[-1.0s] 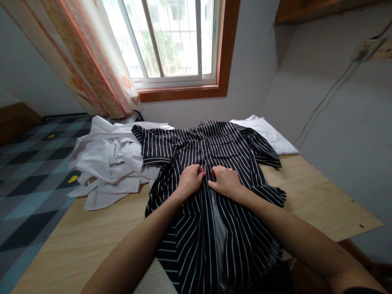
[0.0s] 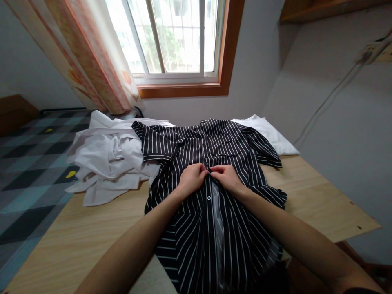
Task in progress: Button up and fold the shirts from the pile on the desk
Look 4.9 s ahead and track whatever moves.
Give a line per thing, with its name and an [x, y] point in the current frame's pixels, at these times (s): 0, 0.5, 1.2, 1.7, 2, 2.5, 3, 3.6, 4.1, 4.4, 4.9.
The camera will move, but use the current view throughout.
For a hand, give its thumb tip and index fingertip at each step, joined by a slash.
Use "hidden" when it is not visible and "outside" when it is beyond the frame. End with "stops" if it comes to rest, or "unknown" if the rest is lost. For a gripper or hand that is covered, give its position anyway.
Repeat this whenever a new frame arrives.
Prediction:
black shirt with white stripes: [210, 180] [210, 180] [210, 180] [210, 180] [210, 180] [210, 180] [210, 180] [211, 180] [209, 181] [208, 178] [206, 170]
left hand: [206, 171]/[206, 175] [205, 171]/[206, 175] [206, 171]/[208, 175] [207, 171]/[209, 171] [207, 171]/[206, 170] [207, 171]/[207, 169] [209, 173]/[206, 170] [206, 173]/[205, 173] [177, 145]/[173, 135] [153, 137]/[144, 134] [123, 104]/[119, 106]
right hand: [211, 173]/[208, 169] [212, 174]/[209, 170] [213, 172]/[207, 172] [212, 172]/[208, 172] [210, 173]/[208, 174] [209, 170]/[211, 172] [209, 169]/[211, 171] [209, 170]/[211, 172] [242, 141]/[244, 132] [245, 138]/[252, 130] [261, 109]/[260, 107]

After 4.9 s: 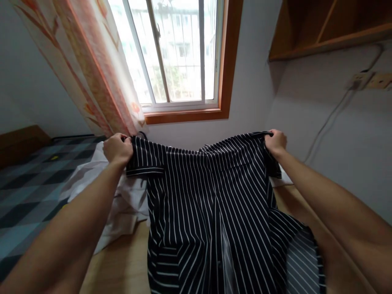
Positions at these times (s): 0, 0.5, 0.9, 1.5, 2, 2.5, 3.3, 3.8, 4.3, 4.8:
black shirt with white stripes: [214, 204] [213, 197] [216, 197] [220, 208] [219, 205] [218, 211] [219, 215] [218, 213] [217, 212] [217, 207]
left hand: [131, 137]/[127, 138] [156, 158]/[152, 150] [217, 248]/[208, 251] [219, 293]/[214, 264] outside outside/[146, 281] outside outside [219, 247]/[208, 245] [219, 237]/[214, 234]
right hand: [267, 135]/[266, 133] [252, 157]/[255, 147] [225, 239]/[231, 233] [249, 267]/[246, 256] [284, 237]/[270, 235] [343, 242]/[325, 225] [316, 292]/[307, 293] [235, 265]/[243, 254] [228, 230]/[230, 234] [234, 225]/[229, 215]

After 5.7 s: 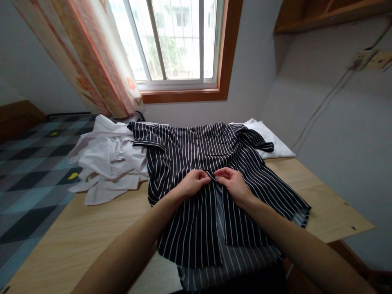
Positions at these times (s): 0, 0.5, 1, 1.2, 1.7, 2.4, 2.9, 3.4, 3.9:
left hand: [210, 180]/[208, 184] [210, 180]/[208, 184] [210, 181]/[211, 184] [208, 182]/[211, 183] [210, 181]/[210, 183] [208, 179]/[209, 176] [210, 181]/[210, 177] [211, 180]/[207, 176] [210, 180]/[210, 179]

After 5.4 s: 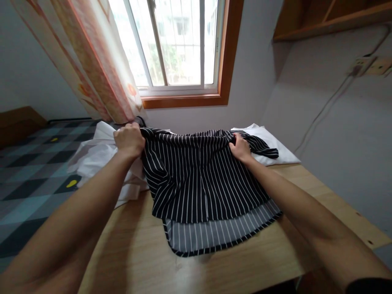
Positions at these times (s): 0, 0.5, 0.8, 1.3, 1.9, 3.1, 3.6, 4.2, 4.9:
left hand: [140, 130]/[137, 130] [197, 191]/[199, 192] [201, 193]/[200, 188] [202, 188]/[202, 192] [206, 185]/[206, 187] [210, 186]/[207, 188] [207, 186]/[205, 184] stops
right hand: [231, 143]/[231, 135] [202, 208]/[197, 190] [210, 198]/[207, 186] [206, 192]/[208, 189] [213, 182]/[212, 180] [209, 188]/[208, 184] [209, 188]/[209, 185] [208, 187]/[211, 183] [210, 185]/[216, 183]

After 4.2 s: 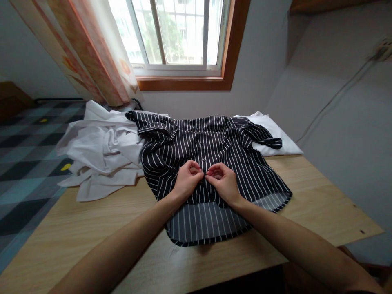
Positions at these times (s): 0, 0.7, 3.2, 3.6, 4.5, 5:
black shirt with white stripes: [205, 161] [205, 161] [203, 176] [205, 175] stops
left hand: [205, 175]/[200, 170] [205, 172]/[202, 171] [148, 126]/[137, 126] [106, 87]/[107, 92] [174, 132]/[173, 131] [184, 123]/[180, 123]
right hand: [206, 175]/[210, 171] [209, 173]/[215, 171] [252, 141]/[253, 136] [275, 110]/[278, 108] [223, 133]/[218, 133] [220, 120]/[222, 119]

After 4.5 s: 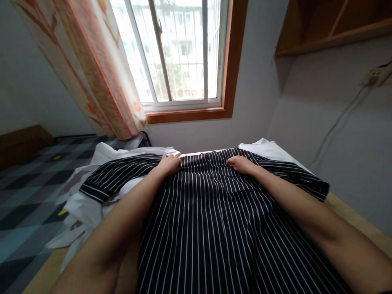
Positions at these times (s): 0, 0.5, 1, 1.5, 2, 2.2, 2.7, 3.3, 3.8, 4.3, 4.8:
black shirt with white stripes: [217, 214] [217, 213] [218, 210] [218, 216] [219, 218] [217, 218] [213, 206] [218, 216] [220, 227] [219, 230] [218, 226]
left hand: [181, 167]/[180, 165] [191, 157]/[187, 156] [192, 155]/[192, 148] [207, 177]/[203, 165] unknown
right hand: [232, 164]/[227, 164] [228, 150]/[229, 149] [233, 152]/[231, 148] [223, 172]/[223, 162] [224, 182]/[225, 170] [222, 173]/[229, 175] [216, 160]/[220, 153] [221, 172]/[225, 163] [227, 260]/[219, 219] [238, 293]/[223, 240] [237, 288]/[223, 241]

